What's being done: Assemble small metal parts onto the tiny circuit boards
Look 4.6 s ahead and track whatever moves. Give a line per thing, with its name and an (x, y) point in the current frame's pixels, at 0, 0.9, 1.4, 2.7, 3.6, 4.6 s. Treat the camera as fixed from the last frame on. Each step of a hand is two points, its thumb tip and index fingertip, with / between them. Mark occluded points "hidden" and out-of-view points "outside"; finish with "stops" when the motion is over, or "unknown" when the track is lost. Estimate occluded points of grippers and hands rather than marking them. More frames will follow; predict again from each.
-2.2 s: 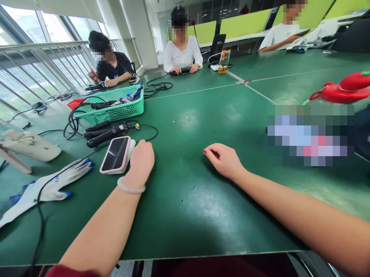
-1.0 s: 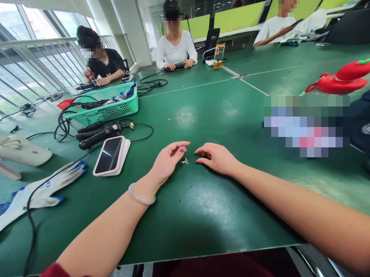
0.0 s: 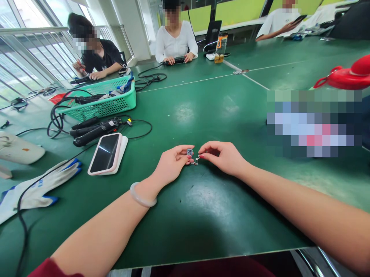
left hand: (191, 156)/(194, 148) (194, 161)/(199, 151) (187, 154)/(190, 151) (187, 153)/(189, 148) (191, 159)/(190, 153) (198, 166)/(192, 159)
right hand: (200, 155)/(200, 156) (199, 158)/(198, 158) (197, 163)/(196, 165) (196, 161)/(193, 162) stops

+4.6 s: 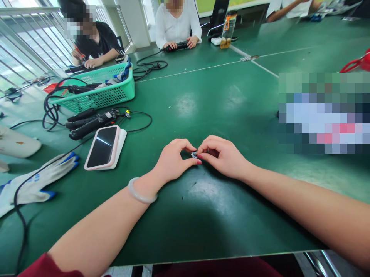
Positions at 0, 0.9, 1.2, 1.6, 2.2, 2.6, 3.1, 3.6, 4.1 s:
tiny circuit board: (194, 155) (190, 146) (194, 151) (195, 152) (195, 152) (196, 150) (194, 148) (195, 152) (196, 156)
left hand: (201, 162)/(194, 154) (194, 151)/(192, 143) (202, 158)/(199, 148) (203, 158)/(201, 150) (203, 158)/(200, 150) (201, 154)/(198, 147) (202, 155)/(196, 147) (202, 158)/(197, 150) (204, 163)/(199, 155)
right hand: (200, 153)/(198, 157) (199, 152)/(194, 153) (202, 151)/(198, 151) (203, 151)/(200, 153) (204, 152)/(200, 153) (205, 149)/(199, 146) (203, 154)/(205, 158) (207, 148)/(207, 153) (203, 152)/(200, 156)

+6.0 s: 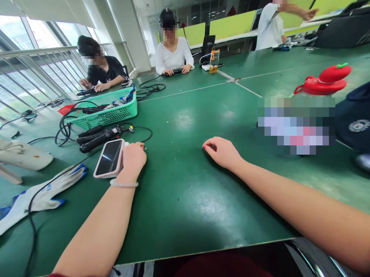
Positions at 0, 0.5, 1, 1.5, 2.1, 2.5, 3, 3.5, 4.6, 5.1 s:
tiny circuit board: hidden (180, 152) hidden hidden (179, 151) (182, 152) (189, 156) (191, 159) (185, 156) (184, 157)
left hand: (143, 148)/(146, 146) (181, 149)/(186, 145) (179, 156)/(185, 159) (184, 151)/(189, 155) (179, 152)/(183, 148) (183, 156)/(186, 148) (190, 161)/(191, 151) (192, 164)/(194, 149) (185, 157)/(190, 152) (185, 161)/(186, 155)
right hand: (206, 147)/(204, 149) (195, 163)/(192, 156) (196, 163)/(192, 162) (197, 162)/(194, 164) (192, 170)/(183, 168) (195, 163)/(187, 165) (196, 155)/(194, 154) (196, 157)/(190, 145) (195, 158)/(196, 162) (193, 160)/(195, 162)

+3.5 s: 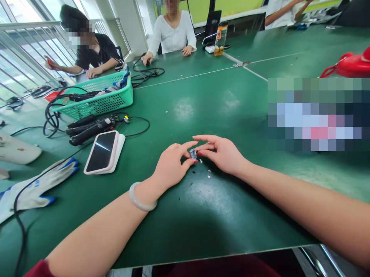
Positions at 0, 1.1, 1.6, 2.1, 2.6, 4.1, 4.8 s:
tiny circuit board: (193, 154) (186, 150) (184, 152) (189, 155) stops
left hand: (194, 160)/(197, 143) (186, 152)/(192, 146) (186, 155)/(187, 149) (191, 159)/(191, 152) (193, 160)/(192, 152) (192, 160)/(192, 153) (195, 159)/(190, 154)
right hand: (199, 152)/(192, 138) (197, 153)/(198, 156) (194, 155)/(197, 157) (195, 154)/(194, 157) (199, 152)/(195, 156) (198, 160)/(196, 161) (197, 155)/(194, 155)

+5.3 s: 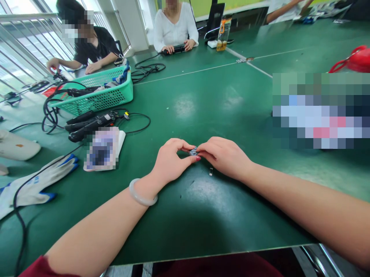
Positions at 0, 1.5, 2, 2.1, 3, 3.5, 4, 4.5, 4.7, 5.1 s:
small silver metal clip: (211, 172) (203, 155) hidden hidden hidden hidden hidden hidden hidden hidden
left hand: (199, 158)/(193, 151) (199, 160)/(195, 152) (201, 163)/(197, 155) (201, 163)/(197, 155) (200, 155)/(202, 148) (157, 143)/(161, 139) (141, 145)/(147, 143) (144, 144)/(147, 142) (146, 143)/(148, 141) (145, 135)/(149, 133)
right hand: (199, 152)/(197, 152) (208, 152)/(209, 156) (201, 154)/(198, 157) (201, 154)/(198, 157) (195, 159)/(202, 157) (205, 144)/(214, 150) (205, 145)/(213, 152) (205, 147)/(210, 152) stops

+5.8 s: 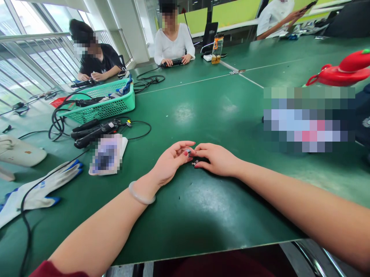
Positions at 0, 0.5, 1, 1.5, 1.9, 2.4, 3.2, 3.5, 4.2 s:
left hand: (191, 151)/(193, 144) (187, 151)/(191, 148) (192, 160)/(195, 149) (195, 162)/(198, 151) (194, 162)/(197, 151) (197, 165)/(199, 150) (189, 155)/(188, 148) stops
right hand: (194, 165)/(188, 158) (196, 160)/(194, 161) (198, 154)/(196, 156) (196, 155)/(197, 159) (196, 155)/(196, 159) (195, 157)/(198, 161) (197, 159)/(198, 163) (201, 157)/(199, 162) (199, 156)/(200, 161)

